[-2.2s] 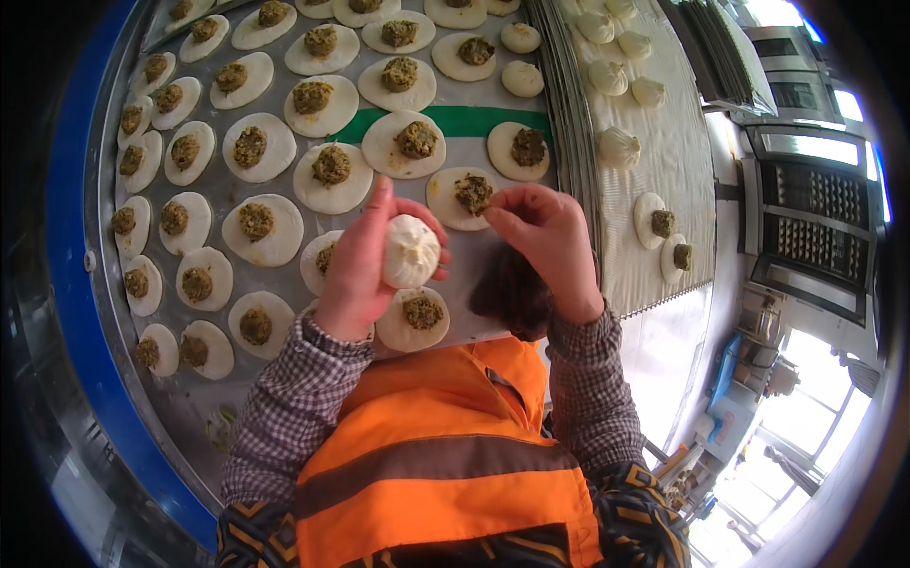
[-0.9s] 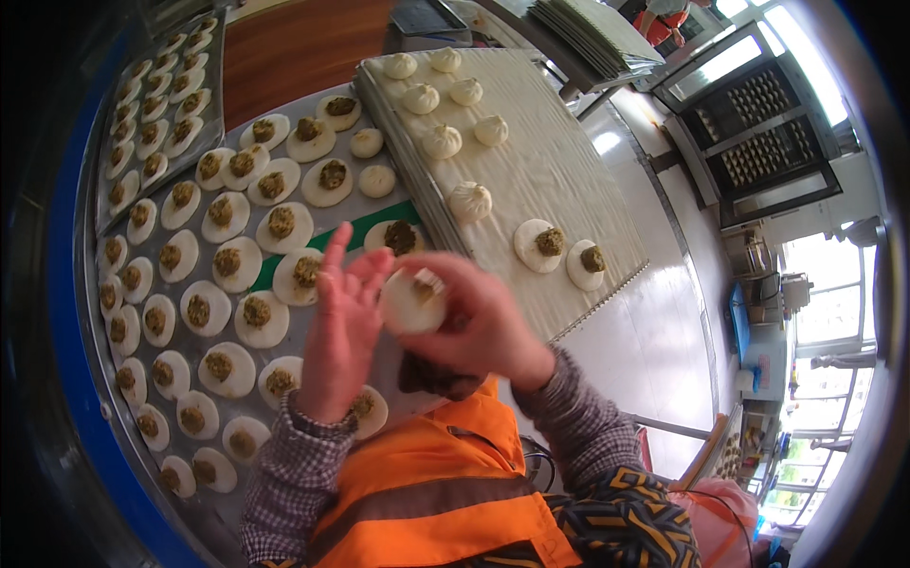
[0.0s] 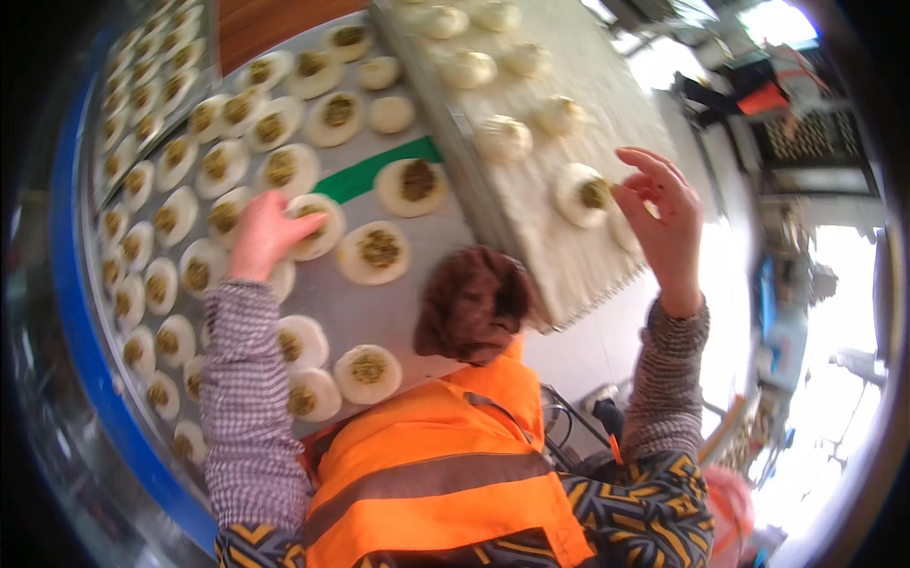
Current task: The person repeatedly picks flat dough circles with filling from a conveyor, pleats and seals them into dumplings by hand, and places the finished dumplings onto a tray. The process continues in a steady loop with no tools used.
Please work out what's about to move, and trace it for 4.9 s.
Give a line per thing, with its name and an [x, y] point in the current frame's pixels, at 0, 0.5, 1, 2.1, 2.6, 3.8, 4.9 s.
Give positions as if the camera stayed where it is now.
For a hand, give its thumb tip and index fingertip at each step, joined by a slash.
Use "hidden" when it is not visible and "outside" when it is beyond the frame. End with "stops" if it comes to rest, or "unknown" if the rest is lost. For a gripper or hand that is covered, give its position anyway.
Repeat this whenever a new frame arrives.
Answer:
filled dough circle / dumpling: [583, 195] [583, 195] [565, 195] [334, 354] [329, 361] [330, 355] [338, 352]
left hand: [314, 220]/[281, 208] [587, 208]/[563, 182] [577, 210]/[571, 176] [334, 357]/[343, 327] [322, 359]/[335, 333] [330, 361]/[335, 335] [326, 350]/[335, 323]
right hand: [621, 189]/[626, 160] [674, 203]/[673, 187] [658, 261]/[661, 246] [350, 349]/[348, 336] [357, 358]/[350, 341] [345, 355]/[344, 341] [349, 352]/[347, 338]

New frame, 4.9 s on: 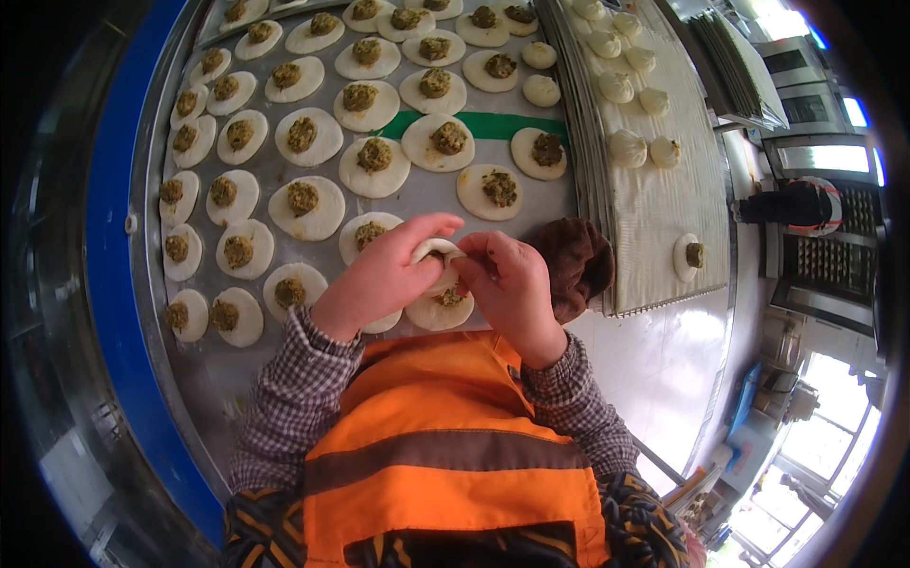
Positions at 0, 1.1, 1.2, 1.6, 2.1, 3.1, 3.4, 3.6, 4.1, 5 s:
filled dough circle / dumpling: [438, 266] [417, 257] [417, 259] [404, 264] [404, 274] [415, 296] [424, 260] [426, 255] [437, 248] [440, 257]
left hand: [433, 256]/[452, 235] [408, 193]/[440, 237] [405, 203]/[444, 239] [410, 221]/[438, 241] [420, 232]/[436, 252] [420, 203]/[467, 261] [426, 175]/[461, 211] [419, 164]/[459, 204] [426, 160]/[464, 201] [409, 185]/[478, 195]
right hand: [456, 267]/[461, 251] [452, 258]/[457, 236] [452, 258]/[456, 237] [450, 269]/[453, 247] [452, 278]/[457, 257] [454, 299]/[463, 277] [491, 223]/[496, 195] [517, 192]/[516, 175] [514, 189]/[514, 178] [469, 307]/[496, 223]

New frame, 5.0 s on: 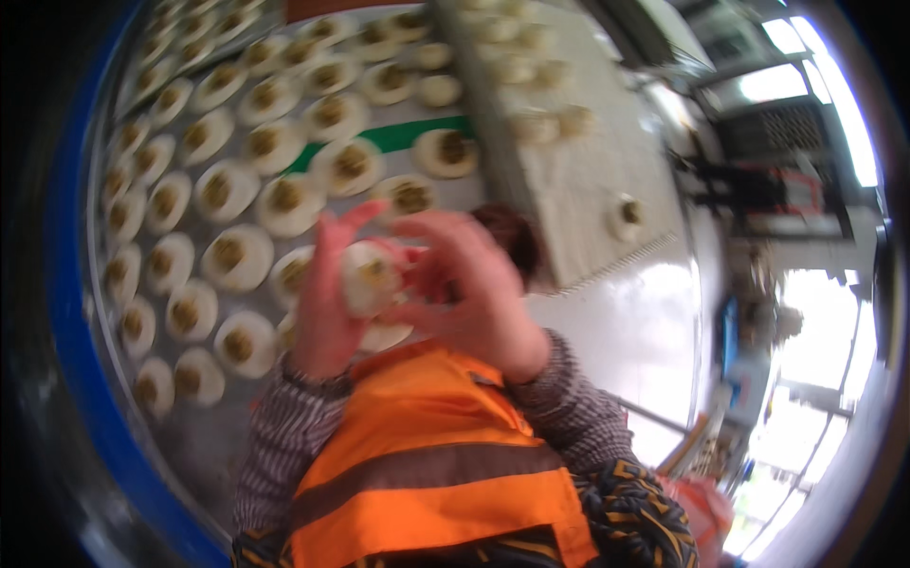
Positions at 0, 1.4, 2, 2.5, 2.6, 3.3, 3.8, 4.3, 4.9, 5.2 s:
filled dough circle / dumpling: [371, 277] [596, 176] stops
flat dough wrapper: [624, 217] [624, 217] [623, 216] [623, 227] [610, 224] [468, 254] [390, 275] [359, 183] [466, 144] [455, 152]
ball of green-brown filling: [631, 213] [631, 213] [623, 212] [578, 230] [513, 222] [256, 305] [248, 294] hidden hidden hidden
dark lump of filling: [454, 148] [454, 148] [454, 148] [454, 148] [454, 148] [454, 148] [454, 148] [454, 148] [433, 147] [422, 147]
left hand: [310, 216]/[382, 209] [383, 304]/[377, 272] [579, 260]/[571, 250] [560, 205]/[575, 212] [500, 210]/[513, 206] [264, 318]/[253, 283] [347, 280]/[375, 254] [350, 179]/[354, 167] [444, 169]/[466, 143] [436, 183]/[462, 158]
right hand: [393, 319]/[393, 232] [654, 234]/[654, 225] [630, 207]/[622, 206] [638, 226]/[628, 208] [633, 225]/[622, 205] [526, 239]/[517, 221] [438, 263]/[429, 246] [477, 224]/[475, 200] [479, 221]/[474, 203] [480, 217]/[474, 201]

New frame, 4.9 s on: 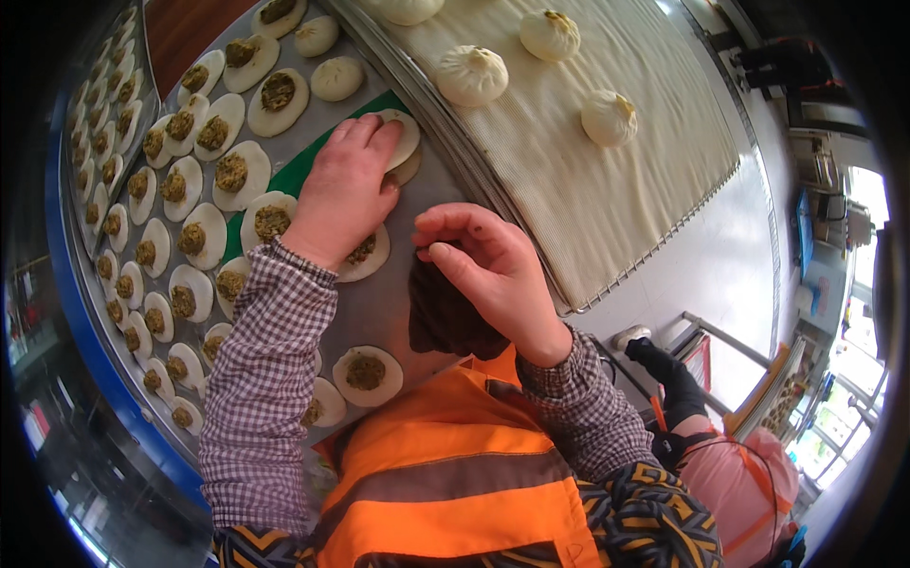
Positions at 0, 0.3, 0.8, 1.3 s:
flat dough wrapper: [387, 139] [381, 153] [300, 175] [361, 227]
dark lump of filling: [348, 163] [334, 169] [312, 181] hidden
left hand: [386, 172]/[398, 128] [386, 191]/[404, 146] [314, 194]/[316, 159] [364, 270]/[377, 225]

